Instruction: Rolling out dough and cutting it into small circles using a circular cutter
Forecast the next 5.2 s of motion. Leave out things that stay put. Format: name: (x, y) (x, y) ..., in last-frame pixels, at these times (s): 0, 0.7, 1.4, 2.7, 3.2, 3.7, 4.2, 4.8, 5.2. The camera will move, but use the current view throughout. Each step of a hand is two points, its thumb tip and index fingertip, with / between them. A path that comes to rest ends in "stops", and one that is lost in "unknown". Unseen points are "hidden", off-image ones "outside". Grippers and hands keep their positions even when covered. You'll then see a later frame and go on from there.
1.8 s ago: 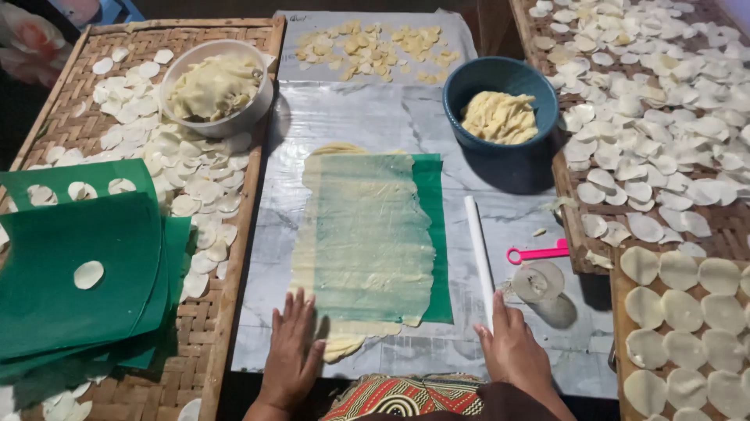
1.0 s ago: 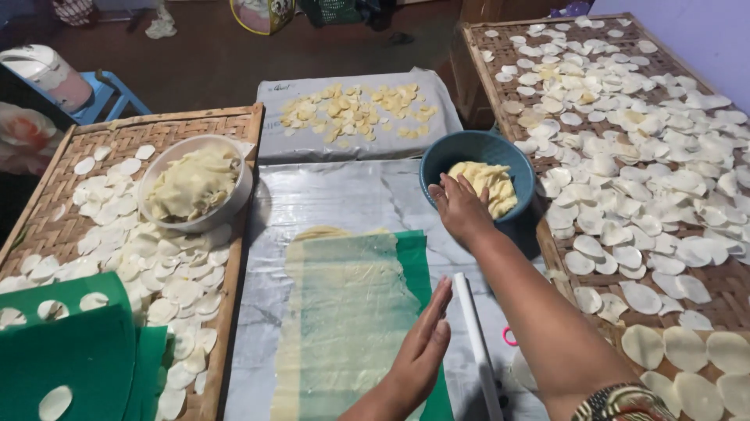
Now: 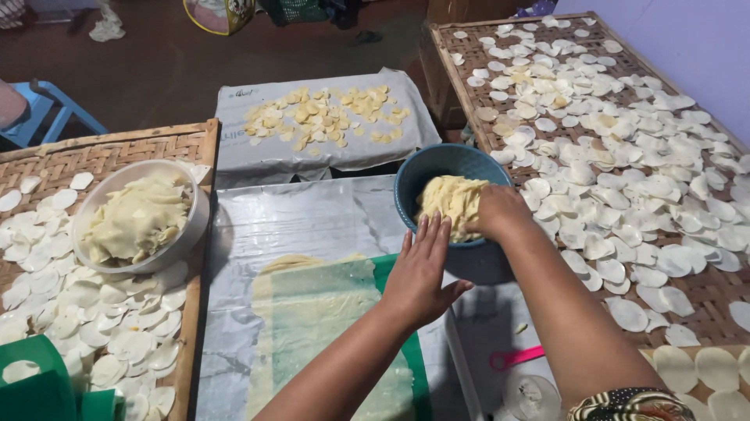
white rolling pin: (462, 368) (462, 368) (462, 368) hidden (449, 377) (457, 372) (423, 400) (418, 393) (413, 414)
lump of dough: hidden hidden (538, 237) (439, 420) (384, 402) (391, 407) (397, 412) stops
left hand: (469, 288)/(447, 219) (460, 236)/(457, 212) (459, 234)/(459, 213) (426, 417)/(434, 363) (404, 395)/(392, 374) (411, 371)/(396, 333) (381, 346)/(358, 308) (366, 356)/(352, 317) (369, 384)/(355, 343)
right hand: (463, 228)/(486, 196) (471, 214)/(478, 222) (533, 239)/(533, 235) (458, 366)/(439, 320) (444, 390)/(454, 357) (471, 405)/(473, 374) (409, 410)/(407, 369) (422, 380)/(440, 391) (427, 405)/(436, 366)

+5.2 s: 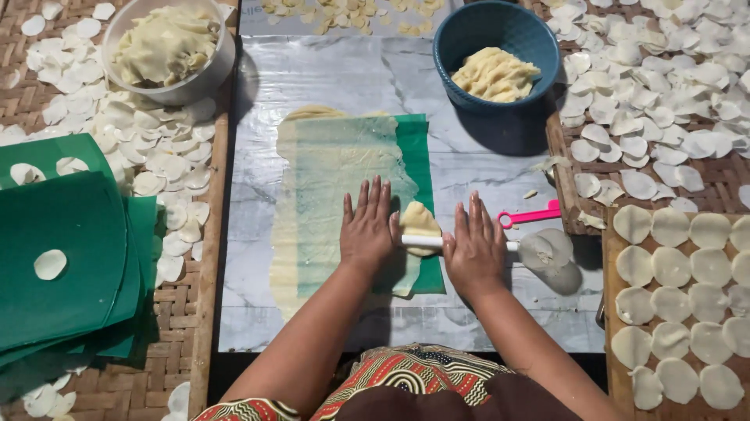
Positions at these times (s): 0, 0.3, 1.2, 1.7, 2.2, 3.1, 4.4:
white rolling pin: (434, 242) (433, 247) (429, 250) (439, 259) (432, 242) (430, 248) (428, 288)
left hand: (397, 215)/(386, 184) (402, 199)/(379, 168) (397, 222)/(382, 193) (400, 255)/(389, 226) (393, 221)/(386, 191) (392, 217)/(379, 185) (392, 271)/(385, 235)
right hand: (447, 235)/(459, 206) (457, 215)/(473, 194) (445, 238)/(463, 209) (473, 275)/(461, 255) (442, 257)/(460, 221) (454, 235)/(465, 246) (457, 285)/(469, 253)

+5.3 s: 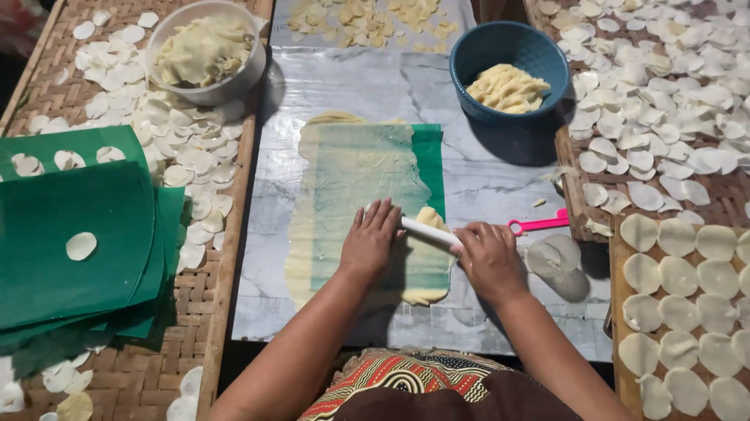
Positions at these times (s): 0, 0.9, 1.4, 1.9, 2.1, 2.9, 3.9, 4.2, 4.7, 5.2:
white rolling pin: (432, 233) (422, 198) (430, 215) (428, 211) (428, 199) (425, 216) (427, 239) (426, 240) (420, 243) (423, 226)
left hand: (406, 234)/(398, 207) (398, 170)/(380, 150) (399, 198)/(393, 173) (399, 200)/(393, 173) (400, 173)/(389, 148) (394, 186)/(382, 162) (397, 242)/(390, 213) (396, 243)/(393, 213) (397, 247)/(395, 217) (402, 200)/(384, 170)
right hand: (452, 249)/(455, 233) (430, 188)/(451, 193) (451, 196)/(462, 199) (450, 204)/(464, 179) (447, 175)/(463, 154) (451, 196)/(458, 182) (446, 248)/(464, 218) (441, 247)/(465, 219) (440, 238)/(464, 215) (437, 194)/(455, 172)

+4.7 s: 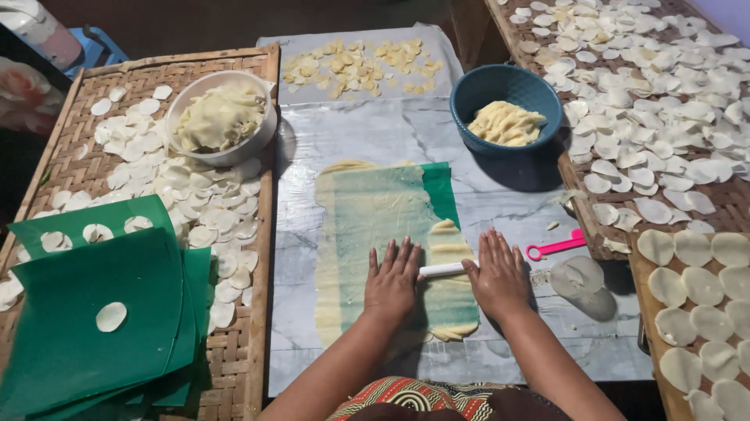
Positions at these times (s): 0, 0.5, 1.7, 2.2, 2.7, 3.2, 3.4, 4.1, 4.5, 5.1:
white rolling pin: (445, 269) (445, 252) (444, 247) (462, 267) (458, 267) (456, 280) (457, 299) (457, 311) (445, 262) (438, 236)
left hand: (424, 276)/(418, 246) (423, 229)/(401, 201) (421, 248)/(411, 219) (429, 258)/(421, 237) (424, 250)/(412, 225) (424, 238)/(407, 211) (427, 280)/(417, 248) (404, 331)/(416, 291) (420, 276)/(409, 242) (414, 216)/(395, 196)
right hand: (463, 262)/(483, 236) (455, 220)/(469, 196) (458, 253)/(469, 223) (500, 279)/(486, 264) (472, 274)/(485, 240) (480, 245)/(492, 222) (485, 289)/(497, 261) (481, 329)/(496, 288) (463, 286)/(477, 251) (451, 220)/(463, 192)

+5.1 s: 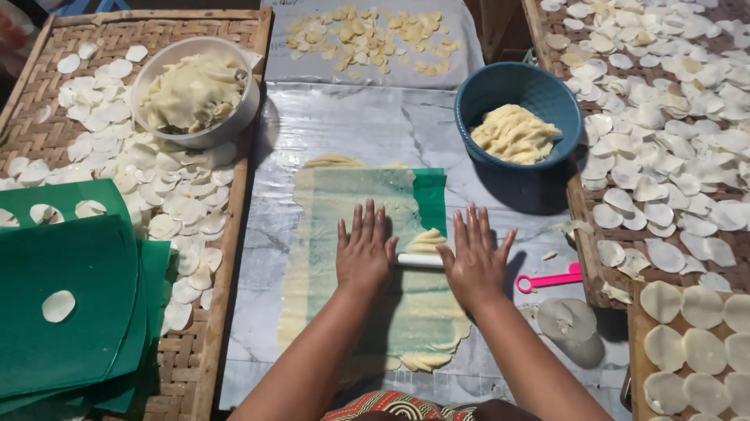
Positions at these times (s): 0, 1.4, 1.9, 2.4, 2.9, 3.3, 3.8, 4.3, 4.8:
white rolling pin: (422, 261) (420, 234) (417, 212) (407, 195) (403, 185) (401, 182) (404, 172) (388, 198) (386, 196)
thin dough scrap strip: (335, 161) (335, 161) (335, 161) (335, 161) (335, 161) (335, 161) (335, 161) (328, 151) (325, 142)
left hand: (397, 236)/(381, 209) (393, 228)/(378, 198) (389, 211)/(373, 179) (389, 166)/(368, 140) (382, 157)/(369, 136) (386, 191)/(372, 160) (386, 134)/(368, 112) (381, 208)/(373, 186) (383, 201)/(374, 185)
right hand: (439, 245)/(457, 214) (433, 243)/(452, 207) (428, 227)/(445, 195) (415, 182)/(436, 150) (412, 173)/(430, 148) (415, 216)/(436, 181) (424, 157)/(433, 131) (347, 145)/(342, 129) (330, 137)/(334, 132)

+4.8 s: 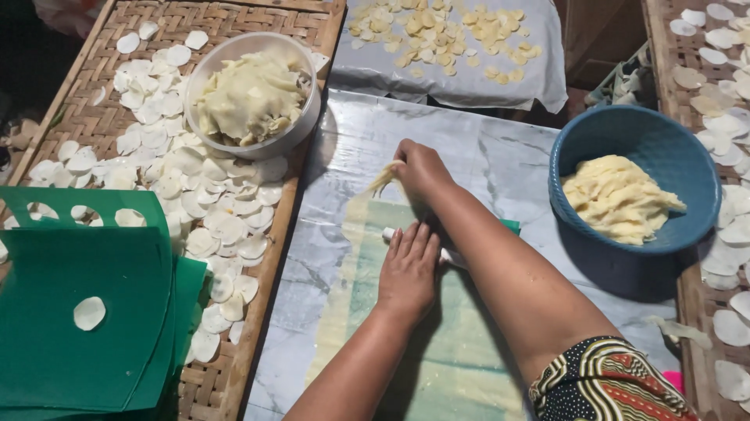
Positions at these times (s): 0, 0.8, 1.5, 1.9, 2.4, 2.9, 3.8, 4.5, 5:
white rolling pin: (449, 256) (471, 269) (486, 250) (485, 250) (486, 246) (484, 229) (472, 258) (481, 230) (477, 230)
thin dough scrap strip: (386, 177) (479, 240) (501, 234) (501, 234) (501, 234) (501, 234) (468, 210) (473, 216) (477, 220)
left hand: (445, 262)/(435, 239) (436, 265)/(449, 253) (468, 243)/(467, 211) (468, 232)/(456, 199) (458, 236)/(448, 202) (462, 196)/(447, 169) (434, 266)/(451, 238) (442, 224)/(458, 210) (455, 228)/(452, 194)
right hand: (391, 171)/(397, 165) (498, 248)/(494, 222) (500, 268)/(524, 233) (491, 265)/(522, 231) (482, 289)/(517, 250) (482, 245)/(518, 210) (481, 208)/(481, 203) (501, 250)/(501, 230) (489, 238)/(512, 204)

